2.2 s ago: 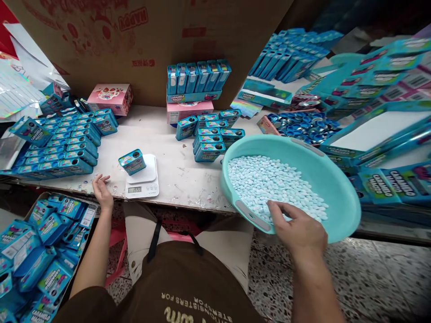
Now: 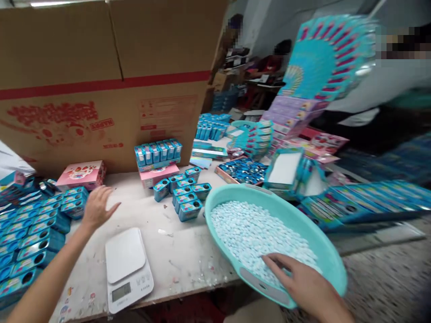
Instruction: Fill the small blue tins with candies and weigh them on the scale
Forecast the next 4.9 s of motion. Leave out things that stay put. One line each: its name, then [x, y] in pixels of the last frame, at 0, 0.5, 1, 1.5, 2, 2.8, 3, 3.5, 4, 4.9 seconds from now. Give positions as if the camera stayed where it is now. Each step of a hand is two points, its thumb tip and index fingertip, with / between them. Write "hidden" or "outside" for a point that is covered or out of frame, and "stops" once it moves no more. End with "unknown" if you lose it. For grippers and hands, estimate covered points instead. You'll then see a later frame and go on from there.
small blue candy tin: [162, 189] [160, 186] [116, 235] [171, 236] [224, 211] [163, 219] [116, 238] [116, 246] [119, 245] [123, 235]
left hand: [121, 204]/[116, 190] [164, 192]/[159, 183] [126, 247]/[114, 235] [196, 263]/[193, 244] [238, 225]/[259, 214] [180, 234]/[164, 216] [130, 250]/[114, 236] [116, 261]/[102, 245] [54, 301]/[73, 288] [135, 244]/[121, 234]
right hand: [264, 257]/[263, 260] [278, 262]/[270, 263] [281, 267]/[274, 266] [280, 263]/[274, 264] [284, 258]/[278, 264] [283, 263]/[274, 263] [282, 264]/[274, 265] [278, 268]/[275, 268] [277, 269]/[278, 270] [276, 264]/[272, 265]

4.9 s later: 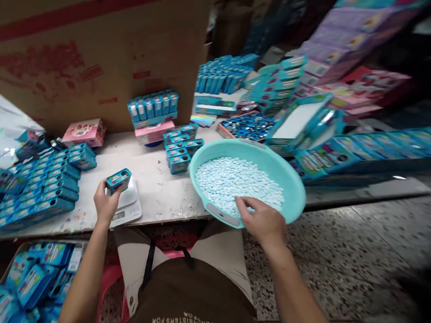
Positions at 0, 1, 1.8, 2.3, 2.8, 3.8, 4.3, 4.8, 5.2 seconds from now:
small blue candy tin: [119, 181] [197, 155] [108, 183] [113, 188] [115, 188] [142, 163] [199, 159] [189, 156] [116, 182]
left hand: [124, 184]/[113, 178] [207, 160]/[214, 149] [114, 187]/[103, 182] [113, 195]/[103, 186] [72, 214]/[85, 208] [147, 174]/[136, 159] [209, 163]/[210, 149] [200, 165]/[194, 149] [124, 185]/[111, 178]

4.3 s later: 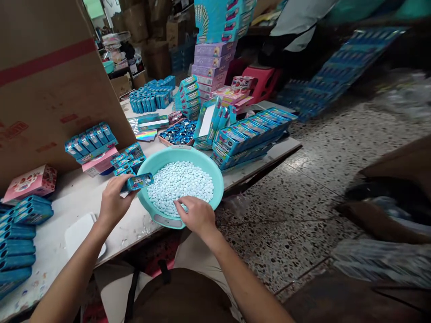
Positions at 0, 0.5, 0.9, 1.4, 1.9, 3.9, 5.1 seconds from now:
small blue candy tin: [139, 182] [130, 183] [73, 230] [75, 238] [77, 239] [34, 224] [34, 223]
small blue candy tin: [125, 171] [125, 171] [125, 171] [125, 171] [125, 171] [125, 171] [75, 227]
left hand: [137, 187]/[134, 176] [129, 192]/[122, 180] [75, 233]/[61, 230] [69, 248]/[59, 241] [36, 283]/[55, 266] [40, 227]/[35, 218] [84, 229]/[72, 226]

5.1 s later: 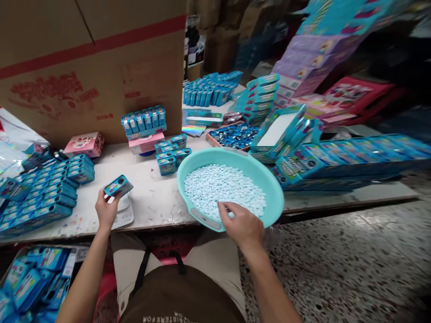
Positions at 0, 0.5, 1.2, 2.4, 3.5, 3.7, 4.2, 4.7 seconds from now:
small blue candy tin: [118, 188] [105, 197] [110, 198] [129, 182] [175, 163] [144, 170] [102, 194] [107, 197]
left hand: [122, 192]/[112, 186] [108, 202]/[98, 198] [80, 224]/[84, 223] [127, 191]/[121, 181] [177, 171]/[171, 159] [148, 176]/[139, 169] [107, 197]/[97, 192] [87, 211]/[85, 206]

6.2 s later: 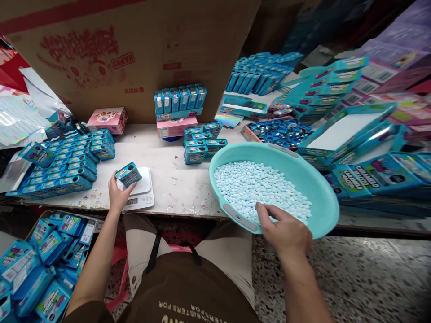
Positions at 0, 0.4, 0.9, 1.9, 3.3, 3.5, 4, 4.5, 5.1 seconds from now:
small blue candy tin: [129, 175] [180, 156] [229, 150] [244, 169] [132, 176] stops
left hand: [133, 183]/[118, 173] [178, 163]/[178, 149] [222, 156]/[230, 144] [238, 173]/[250, 161] [135, 180]/[127, 173] [131, 182]/[117, 169] [98, 194]/[110, 192] [102, 194]/[111, 192] [102, 194]/[111, 192]
right hand: [258, 206]/[258, 208] [265, 199]/[258, 205] [271, 197]/[263, 203] [270, 179]/[263, 172] [243, 204]/[243, 203] [243, 205]/[243, 206] [243, 206]/[243, 208] [243, 206]/[244, 208] [233, 207]/[232, 211]

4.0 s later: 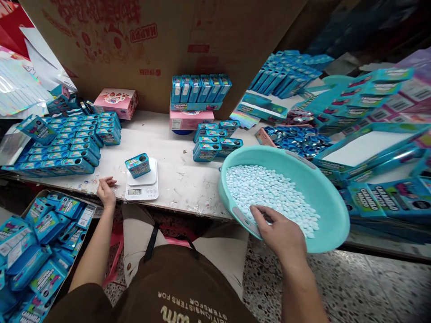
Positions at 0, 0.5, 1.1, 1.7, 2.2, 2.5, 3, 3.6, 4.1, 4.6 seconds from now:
left hand: [100, 179]/[111, 178] [103, 179]/[113, 178] [104, 179]/[113, 179] [106, 182]/[113, 181] [106, 183]/[113, 181] [107, 183]/[114, 182] [109, 183]/[115, 183] [109, 183]/[117, 183] [111, 184]/[111, 169] [104, 192]/[86, 174]
right hand: [253, 209]/[250, 210] [252, 209]/[251, 210] [239, 208]/[238, 213] [235, 207]/[238, 213] [252, 184]/[255, 192] [243, 177]/[245, 187] [141, 159]/[143, 162] [216, 152]/[214, 156] [261, 183]/[252, 189] [283, 193]/[272, 198]

